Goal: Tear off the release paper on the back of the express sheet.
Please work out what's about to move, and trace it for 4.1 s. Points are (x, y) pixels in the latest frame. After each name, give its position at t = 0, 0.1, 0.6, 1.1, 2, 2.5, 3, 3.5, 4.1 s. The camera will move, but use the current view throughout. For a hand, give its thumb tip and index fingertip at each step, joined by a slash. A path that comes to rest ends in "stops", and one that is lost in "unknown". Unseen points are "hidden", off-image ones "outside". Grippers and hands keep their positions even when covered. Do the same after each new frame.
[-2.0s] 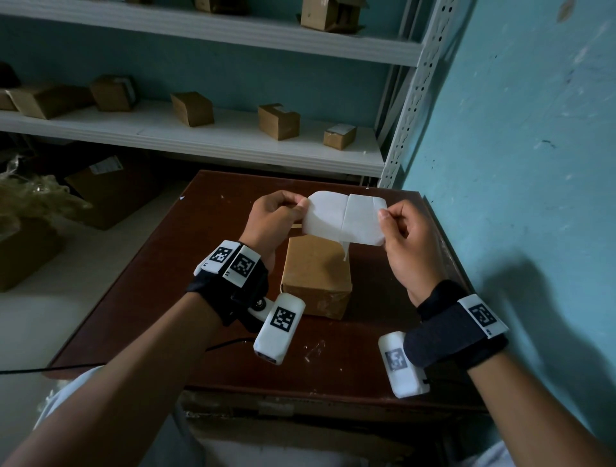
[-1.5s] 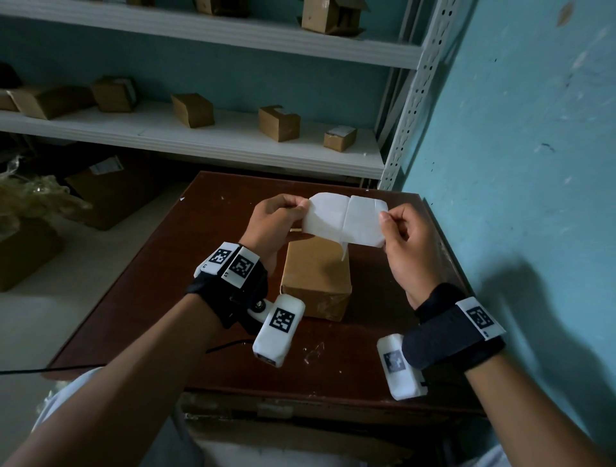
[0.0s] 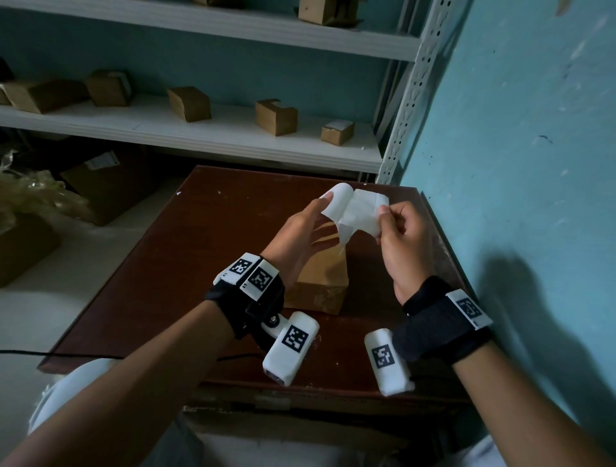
white express label with release paper: (351, 210) (350, 210) (346, 211) (342, 211) (340, 210) (339, 209) (336, 208) stops
left hand: (332, 195)/(335, 203) (325, 193)/(334, 201) (313, 201)/(325, 202) (310, 200)/(321, 199) (309, 198)/(319, 196) (308, 198)/(317, 195) (300, 194)/(309, 193) (297, 193)/(306, 191) (295, 192)/(305, 188)

